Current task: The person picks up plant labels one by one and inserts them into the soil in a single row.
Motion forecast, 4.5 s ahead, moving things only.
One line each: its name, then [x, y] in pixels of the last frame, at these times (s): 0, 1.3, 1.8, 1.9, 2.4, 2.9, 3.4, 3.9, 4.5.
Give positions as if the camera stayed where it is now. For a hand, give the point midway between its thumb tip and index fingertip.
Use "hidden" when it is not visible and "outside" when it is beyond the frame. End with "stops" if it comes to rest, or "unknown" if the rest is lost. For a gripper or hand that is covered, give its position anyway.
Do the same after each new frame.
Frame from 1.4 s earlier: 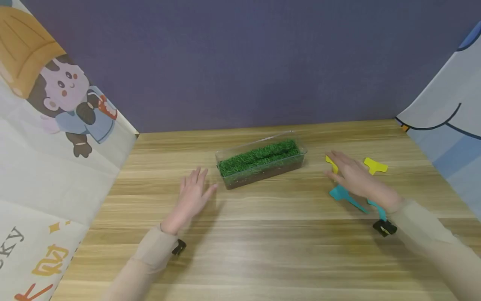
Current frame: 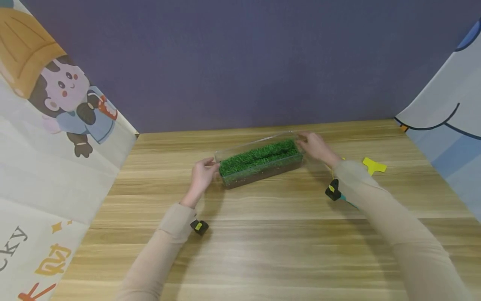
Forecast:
clear planter with green grass: [261, 161] [264, 165] [265, 171] [266, 171] [268, 176] [269, 182] [269, 187] stops
left hand: [217, 161] [220, 165] [221, 169] [221, 169] [222, 173] [222, 179] [222, 183] stops
right hand: [300, 137] [309, 148] [314, 156] [314, 156] [317, 163] [321, 171] [323, 177] stops

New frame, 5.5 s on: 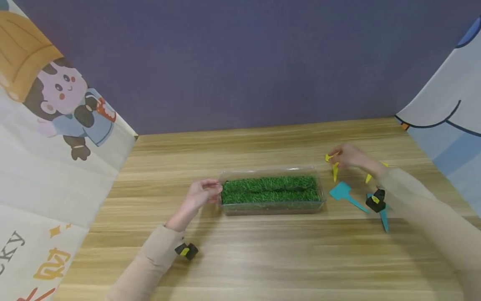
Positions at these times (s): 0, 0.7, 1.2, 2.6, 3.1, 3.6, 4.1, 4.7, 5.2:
yellow T-shaped plant label: [335, 163] [334, 163] [334, 162] hidden [331, 159] [328, 154] [322, 151] [314, 143] [297, 142]

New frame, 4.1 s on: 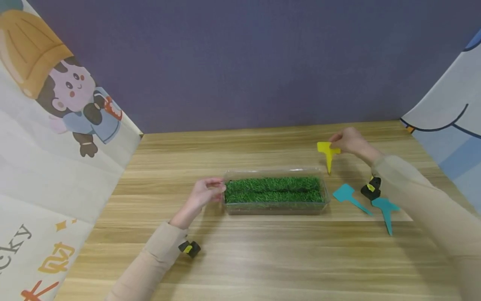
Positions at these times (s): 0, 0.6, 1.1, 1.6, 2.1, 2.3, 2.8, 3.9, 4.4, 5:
yellow T-shaped plant label: [328, 151] [321, 143] [304, 141] [284, 148] [269, 156] [263, 160] [252, 167] [239, 177] [237, 181] [237, 182]
right hand: [333, 144] [326, 137] [310, 136] [290, 143] [272, 152] [267, 156] [256, 163] [243, 174] [241, 178] [241, 179]

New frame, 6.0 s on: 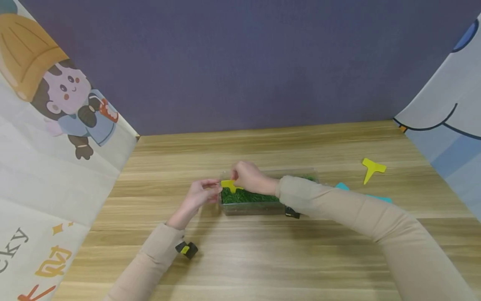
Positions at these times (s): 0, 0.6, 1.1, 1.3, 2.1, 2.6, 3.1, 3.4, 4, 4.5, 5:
right hand: [236, 184] [235, 184] [233, 184] [233, 184] [255, 180] [274, 175] [299, 170] [312, 170] [330, 173] [337, 178] [337, 186]

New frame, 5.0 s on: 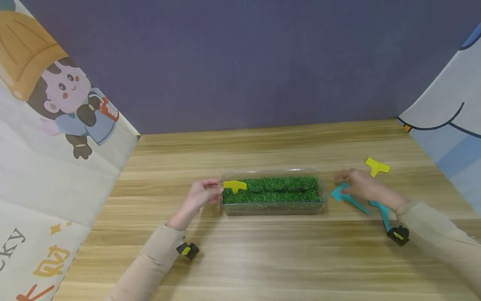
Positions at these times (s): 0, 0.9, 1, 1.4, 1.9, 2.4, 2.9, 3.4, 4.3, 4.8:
teal T-shaped plant label: [344, 195] [344, 195] [344, 194] [344, 195] [344, 196] [344, 194] [345, 185] [343, 176] [336, 158] [320, 157]
right hand: [341, 186] [341, 191] [341, 191] [341, 192] [343, 193] [351, 185] [352, 177] [353, 168] [349, 153] [335, 152]

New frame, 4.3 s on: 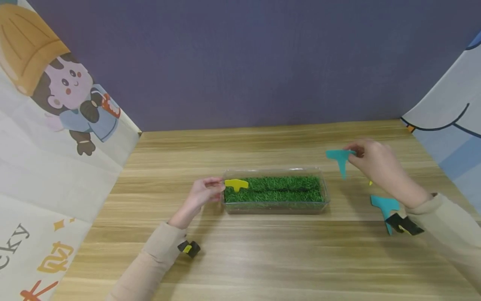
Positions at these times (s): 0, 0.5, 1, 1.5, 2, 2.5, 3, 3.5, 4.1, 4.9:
teal T-shaped plant label: [341, 158] [326, 157] [306, 161] [290, 166] [274, 171] [265, 174] [261, 178] [259, 182] stops
right hand: [352, 153] [338, 152] [316, 157] [300, 163] [285, 169] [275, 173] [271, 177] [268, 181] [267, 184] [267, 185]

